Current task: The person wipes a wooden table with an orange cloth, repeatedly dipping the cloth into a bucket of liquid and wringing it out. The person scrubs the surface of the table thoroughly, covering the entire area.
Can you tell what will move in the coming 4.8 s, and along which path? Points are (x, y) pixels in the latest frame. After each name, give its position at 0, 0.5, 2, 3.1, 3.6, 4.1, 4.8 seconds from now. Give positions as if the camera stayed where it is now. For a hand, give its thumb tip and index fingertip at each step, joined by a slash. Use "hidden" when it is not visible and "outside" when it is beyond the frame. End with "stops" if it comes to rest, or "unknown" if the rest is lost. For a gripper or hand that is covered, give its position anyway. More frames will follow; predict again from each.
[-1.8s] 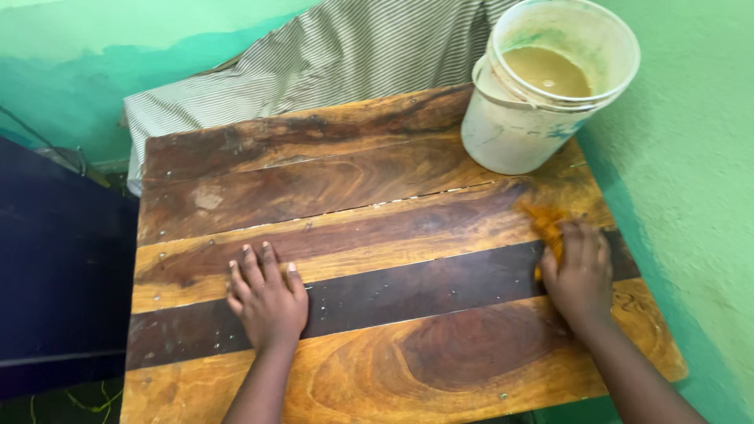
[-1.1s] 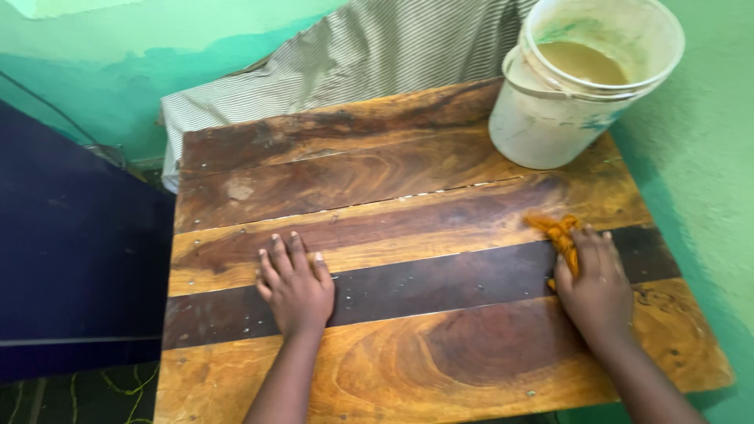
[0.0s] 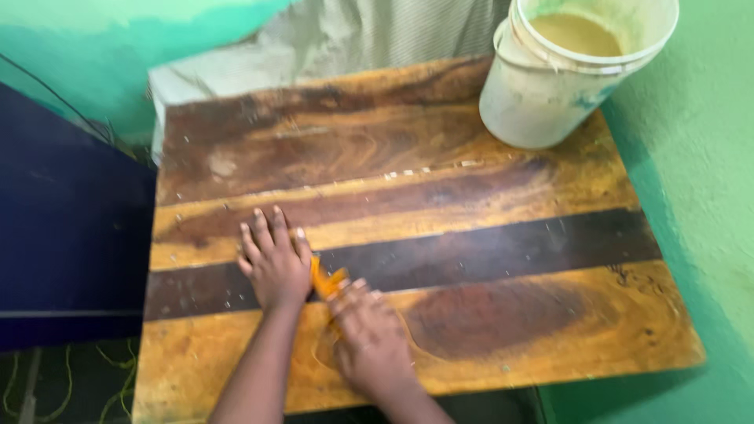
orange cloth: (331, 286) (580, 191) (354, 301) (272, 355) (202, 409) (164, 263) (437, 241)
left hand: (297, 234)/(274, 210) (293, 234)/(268, 211) (299, 230)/(275, 206) (304, 351)/(285, 332) (243, 422)/(226, 408) (174, 256)/(156, 249) (437, 264)/(460, 238)
right hand: (344, 338)/(335, 298) (559, 207)/(588, 183) (420, 291)/(434, 262) (422, 286)/(435, 257) (422, 287)/(432, 258) (408, 291)/(422, 261) (402, 311)/(439, 274)

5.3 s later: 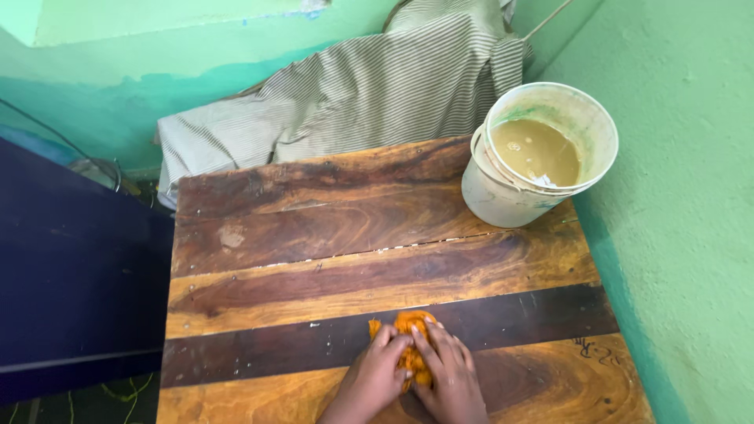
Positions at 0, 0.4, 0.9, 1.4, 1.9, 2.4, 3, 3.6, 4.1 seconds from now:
orange cloth: (411, 342) (398, 305) (404, 247) (404, 184) (373, 299) (363, 257) (294, 187) (206, 265) (395, 216)
left hand: (406, 375)/(409, 341) (374, 320)/(392, 289) (389, 252)/(393, 244) (389, 176)/(393, 179) (342, 317)/(364, 286) (351, 246)/(352, 244) (282, 194)/(287, 181) (189, 283)/(197, 258) (378, 211)/(380, 217)
right hand: (417, 377)/(418, 329) (413, 321)/(409, 284) (420, 255)/(405, 234) (416, 178)/(411, 173) (380, 320)/(390, 298) (365, 275)/(381, 257) (300, 199)/(310, 189) (220, 295)/(217, 258) (399, 228)/(409, 217)

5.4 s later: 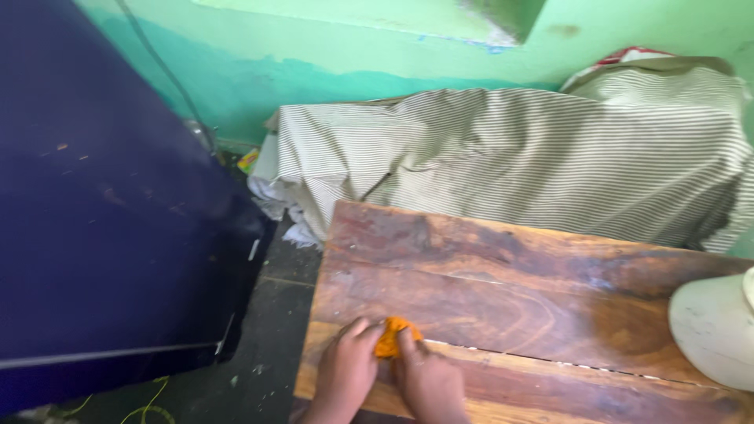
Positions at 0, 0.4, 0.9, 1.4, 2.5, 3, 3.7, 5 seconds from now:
orange cloth: (395, 336) (552, 256) (420, 212) (509, 222) (579, 289) (478, 258) (589, 227) (507, 312)
left hand: (367, 348)/(380, 325) (517, 262)/(527, 243) (341, 269)/(307, 250) (350, 273)/(313, 250) (357, 276)/(318, 249) (355, 275)/(318, 250) (351, 272)/(314, 248) (341, 271)/(321, 250)
right hand: (398, 362)/(406, 329) (569, 269)/(583, 260) (421, 233)/(433, 219) (515, 244)/(536, 226) (603, 317)/(635, 297) (448, 267)/(482, 238) (564, 221)/(597, 214) (500, 326)/(522, 298)

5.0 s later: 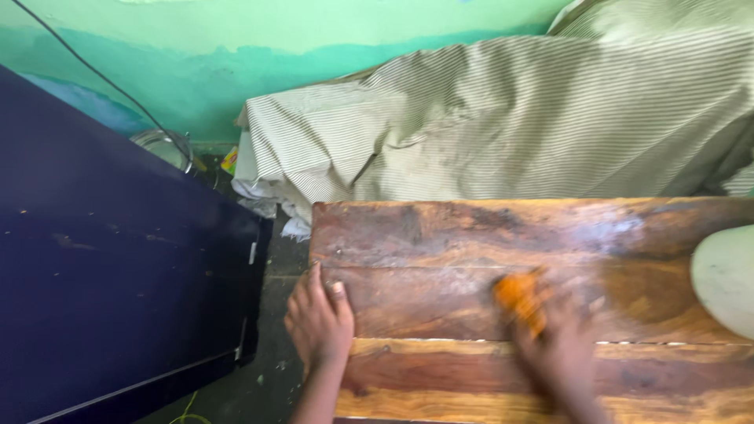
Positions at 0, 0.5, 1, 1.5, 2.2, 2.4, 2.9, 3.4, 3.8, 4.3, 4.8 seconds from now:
orange cloth: (523, 300) (324, 255) (557, 385) (549, 377) (664, 375) (509, 367) (620, 332) (553, 404) (453, 340) (572, 280) (622, 363)
left hand: (337, 286)/(313, 266) (325, 291)/(295, 271) (361, 359)/(350, 322) (416, 380)/(410, 345) (419, 380)/(394, 342) (410, 379)/(401, 343) (420, 379)/(412, 348) (417, 379)/(403, 344) (426, 377)/(412, 340) (419, 378)/(406, 341) (420, 378)/(407, 339)
right hand: (518, 316)/(538, 283) (316, 270)/(319, 236) (553, 404)/(566, 367) (540, 395)/(558, 359) (641, 381)/(662, 364) (489, 380)/(508, 344) (600, 339)/(626, 309) (549, 421)/(564, 370) (442, 365)/(463, 313) (560, 295)/(579, 266) (617, 375)/(636, 330)

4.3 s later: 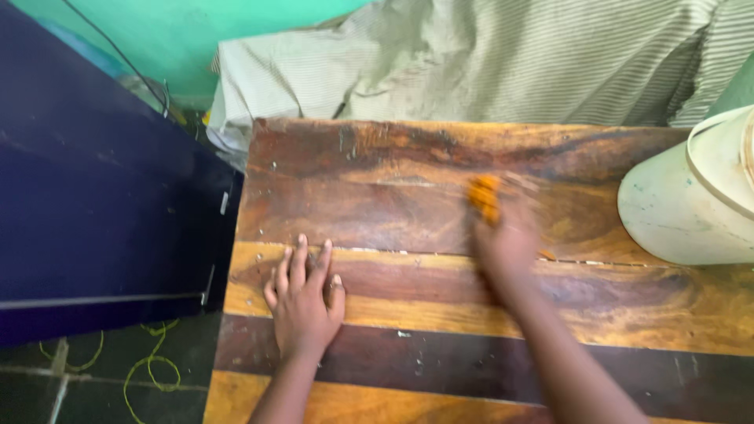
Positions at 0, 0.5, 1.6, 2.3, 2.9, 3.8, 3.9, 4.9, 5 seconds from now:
orange cloth: (488, 203) (521, 276) (380, 278) (469, 352) (737, 383) (541, 385) outside outside outside
left hand: (335, 281)/(327, 246) (336, 280)/(328, 244) (333, 278)/(327, 242) (345, 292)/(339, 273) (401, 373)/(382, 339) (393, 370)/(379, 340) stops
right hand: (476, 217)/(496, 190) (515, 288)/(537, 246) (363, 304)/(374, 259) (444, 366)/(472, 325) (711, 377)/(752, 360) (509, 408)/(529, 374) outside/(461, 419) outside/(748, 398) outside

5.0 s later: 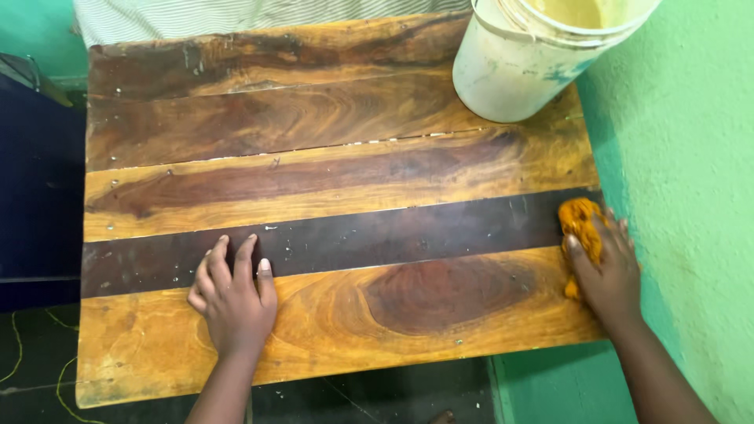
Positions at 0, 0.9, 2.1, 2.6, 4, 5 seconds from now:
orange cloth: (583, 236) (370, 300) (345, 254) (218, 188) (260, 155) (238, 325)
left hand: (264, 261)/(249, 236) (269, 262)/(254, 235) (258, 253)/(253, 225) (106, 293)/(64, 270) (73, 311)/(47, 282) (93, 308)/(55, 277)
right hand: (566, 238)/(590, 209) (349, 337)/(331, 296) (326, 287)/(349, 237) (198, 205)/(216, 158) (245, 176)/(263, 134) (250, 356)/(240, 310)

